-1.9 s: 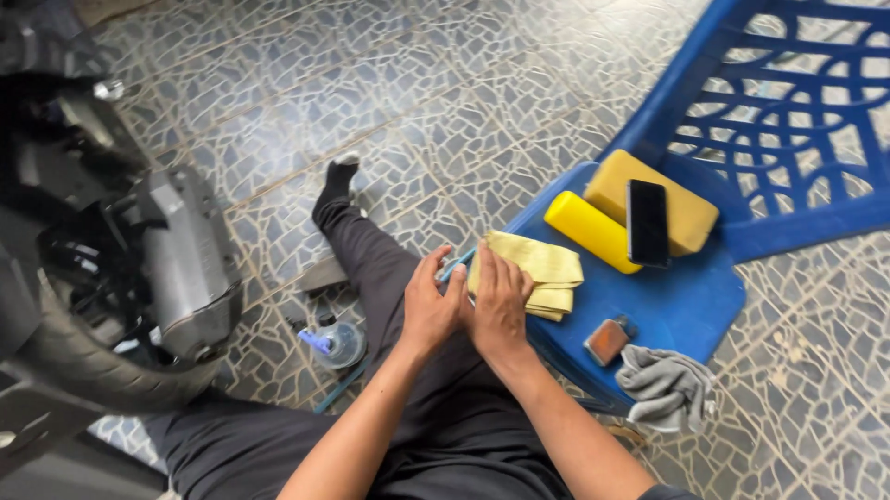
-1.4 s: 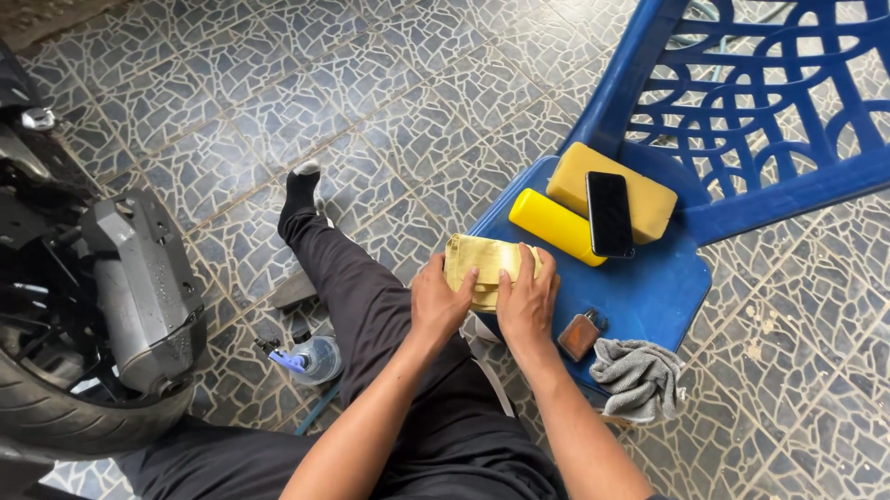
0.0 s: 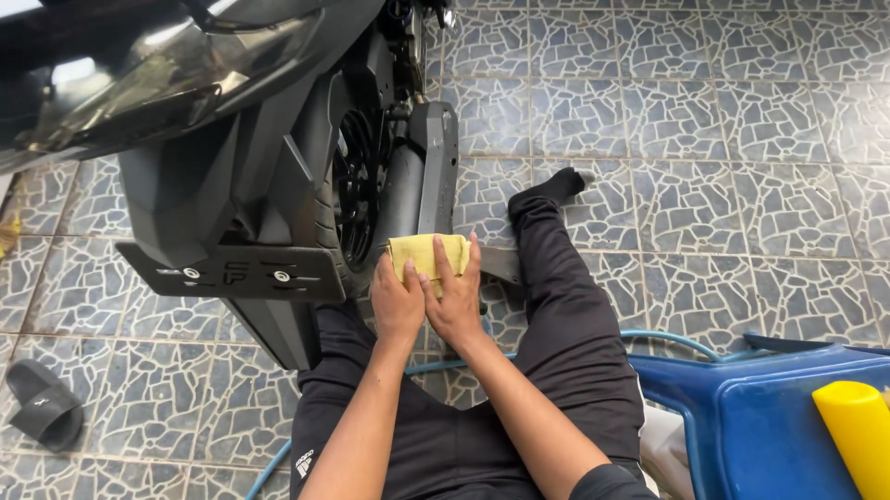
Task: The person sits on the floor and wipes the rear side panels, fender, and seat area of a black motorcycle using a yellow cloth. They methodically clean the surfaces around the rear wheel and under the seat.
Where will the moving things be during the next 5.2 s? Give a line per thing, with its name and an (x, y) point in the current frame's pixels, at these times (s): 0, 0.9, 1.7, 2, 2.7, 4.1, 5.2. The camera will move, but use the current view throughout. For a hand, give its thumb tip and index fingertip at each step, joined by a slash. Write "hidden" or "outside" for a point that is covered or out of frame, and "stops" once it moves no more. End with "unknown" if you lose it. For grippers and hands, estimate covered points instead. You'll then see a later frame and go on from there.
yellow cloth: (427, 257) (428, 213) (438, 174) (438, 167) (430, 175) (449, 247) (457, 172)
left hand: (409, 262)/(391, 254) (415, 213)/(405, 222) (430, 172)/(420, 178) (429, 162)/(420, 169) (428, 174)/(409, 182) (449, 225)/(445, 240) (440, 232)/(438, 209)
right hand: (421, 272)/(434, 236) (426, 213)/(435, 189) (438, 173)/(452, 152) (438, 164)/(452, 143) (433, 172)/(455, 168) (434, 258)/(459, 227) (452, 174)/(454, 184)

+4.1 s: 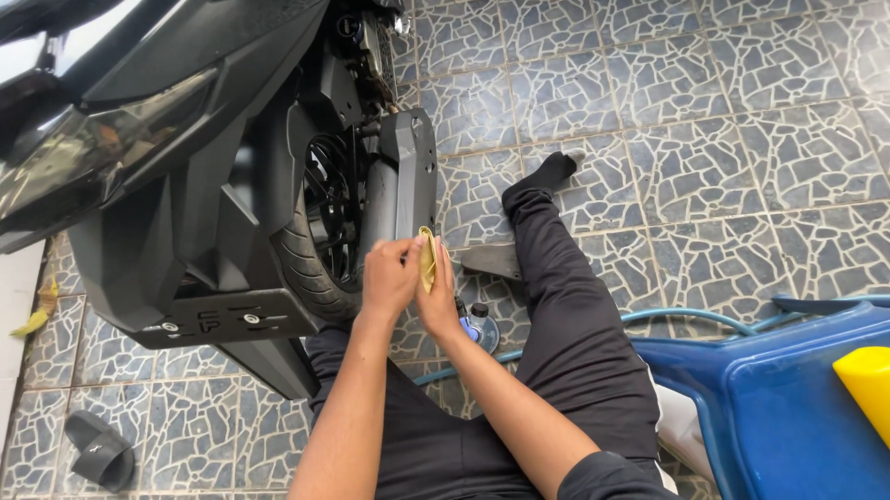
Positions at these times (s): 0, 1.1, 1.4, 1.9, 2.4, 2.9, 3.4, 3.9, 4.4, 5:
yellow cloth: (427, 258) (443, 172) (441, 197) (450, 266) (454, 237) (421, 311) (454, 240) (427, 215) (405, 170) (397, 126)
left hand: (418, 239)/(420, 252) (420, 243)/(417, 219) (421, 233)/(417, 211) (422, 224)/(419, 209) (418, 241)/(418, 212) (417, 244)/(418, 216) (424, 238)/(419, 211) (421, 231)/(410, 202) (436, 229)/(407, 196) (432, 224)/(403, 193)
right hand: (413, 271)/(437, 235) (437, 177)/(443, 184) (431, 200)/(435, 227) (439, 269)/(432, 283) (443, 237)/(438, 247) (412, 315)/(405, 325) (441, 246)/(460, 222) (425, 225)/(437, 206) (423, 177)/(404, 146) (411, 132)/(399, 104)

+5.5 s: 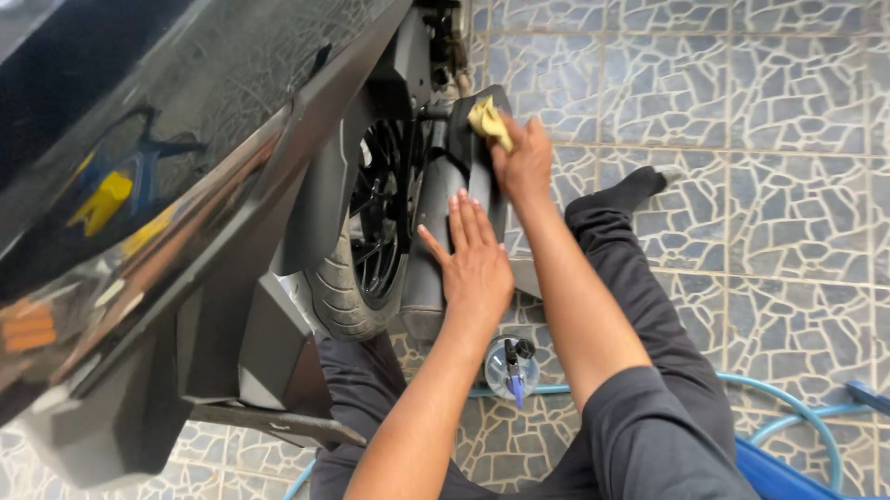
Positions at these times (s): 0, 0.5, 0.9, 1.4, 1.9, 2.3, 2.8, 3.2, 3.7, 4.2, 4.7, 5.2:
yellow cloth: (488, 121) (501, 185) (494, 133) (498, 160) (486, 134) (507, 167) (507, 148) (498, 201) (489, 166) (487, 182) (488, 205) (468, 180)
left hand: (501, 246)/(475, 203) (493, 230)/(477, 186) (495, 228)/(477, 183) (490, 229)/(472, 185) (495, 226)/(475, 182) (492, 223)/(474, 178) (494, 230)/(479, 183) (484, 224)/(474, 182) (479, 225)/(471, 184) (476, 226)/(468, 184) (477, 215)/(469, 176) (489, 259)/(457, 215)
right hand: (499, 148)/(497, 117) (497, 194)/(509, 177) (494, 134)/(501, 130) (500, 166)/(501, 155) (489, 136)/(489, 128) (505, 164)/(508, 153) (506, 142)/(512, 136) (491, 192)/(504, 187) (496, 157)/(498, 153) (497, 171)/(499, 169) (489, 203)/(486, 194) (468, 187)/(465, 177)

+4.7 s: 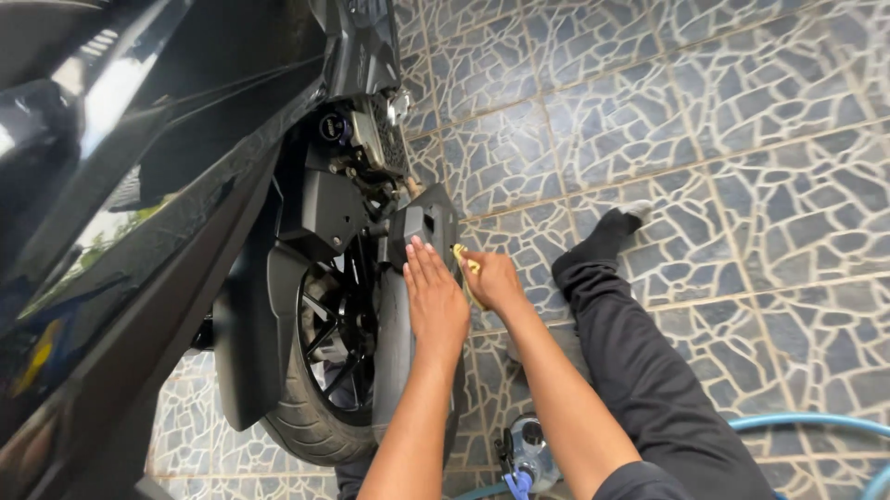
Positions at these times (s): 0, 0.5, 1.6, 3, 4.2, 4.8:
yellow cloth: (466, 265) (424, 253) (416, 295) (410, 249) (397, 213) (400, 291)
left hand: (446, 281)/(428, 248) (468, 321)/(423, 288) (431, 356)/(407, 330) (430, 267)/(436, 245) (417, 238)/(391, 207) (399, 305)/(404, 301)
right hand: (465, 264)/(462, 255) (425, 259)/(421, 251) (419, 318)/(424, 303) (445, 261)/(454, 248) (420, 269)/(435, 240) (417, 274)/(436, 250)

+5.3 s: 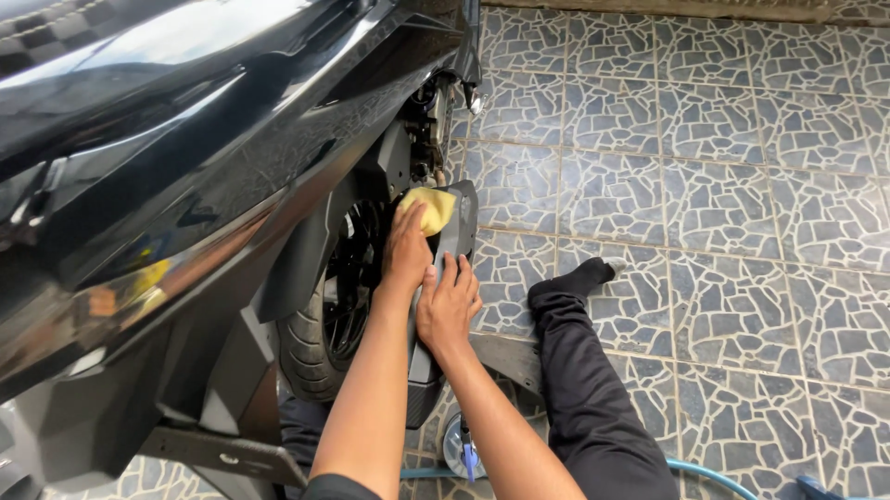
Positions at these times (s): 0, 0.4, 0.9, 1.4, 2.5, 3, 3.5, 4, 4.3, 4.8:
yellow cloth: (428, 208) (440, 207) (409, 268) (382, 358) (444, 362) (441, 268) (448, 210) (478, 338) (468, 434) outside
left hand: (420, 236)/(423, 205) (430, 222)/(427, 200) (404, 280)/(411, 265) (380, 386)/(387, 371) (408, 356)/(414, 337) (409, 320)/(419, 293) (416, 329)/(429, 309) (412, 329)/(431, 313) (430, 429)/(439, 395) outside
right hand: (429, 269)/(444, 255) (432, 269)/(442, 257) (427, 281)/(438, 267) (392, 396)/(414, 357) (418, 387)/(429, 351) (439, 276)/(445, 250) (457, 210)/(456, 195) (459, 376)/(448, 348) (451, 446)/(436, 445) outside

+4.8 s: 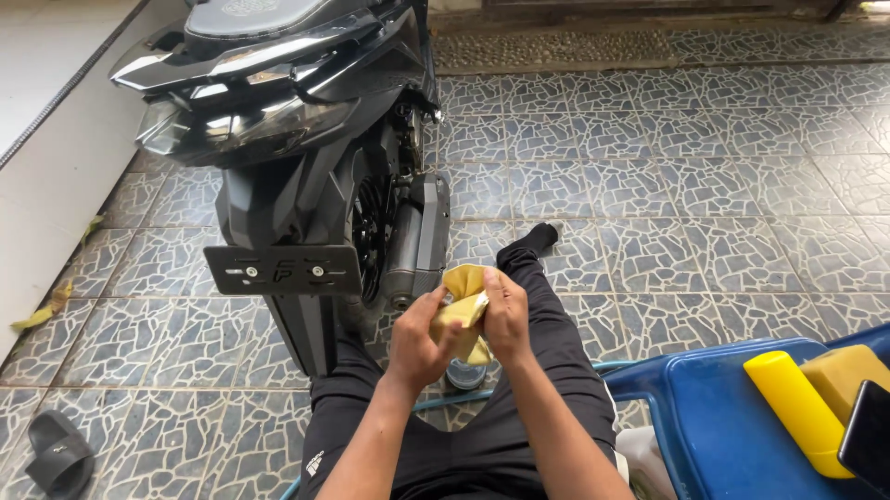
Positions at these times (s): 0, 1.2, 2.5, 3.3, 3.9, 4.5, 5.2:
yellow cloth: (464, 308) (445, 194) (378, 118) (420, 112) (432, 118) (395, 95) (430, 82)
left hand: (470, 323)/(451, 289) (419, 202)/(421, 164) (341, 127)/(339, 84) (347, 141)/(331, 86) (343, 143)/(324, 95) (354, 119)/(327, 83) (355, 101)/(336, 80)
right hand: (488, 265)/(472, 292) (403, 222)/(412, 209) (351, 130)/(359, 128) (397, 118)/(397, 126) (362, 91)/(383, 110) (390, 106)/(402, 106) (410, 97)/(408, 103)

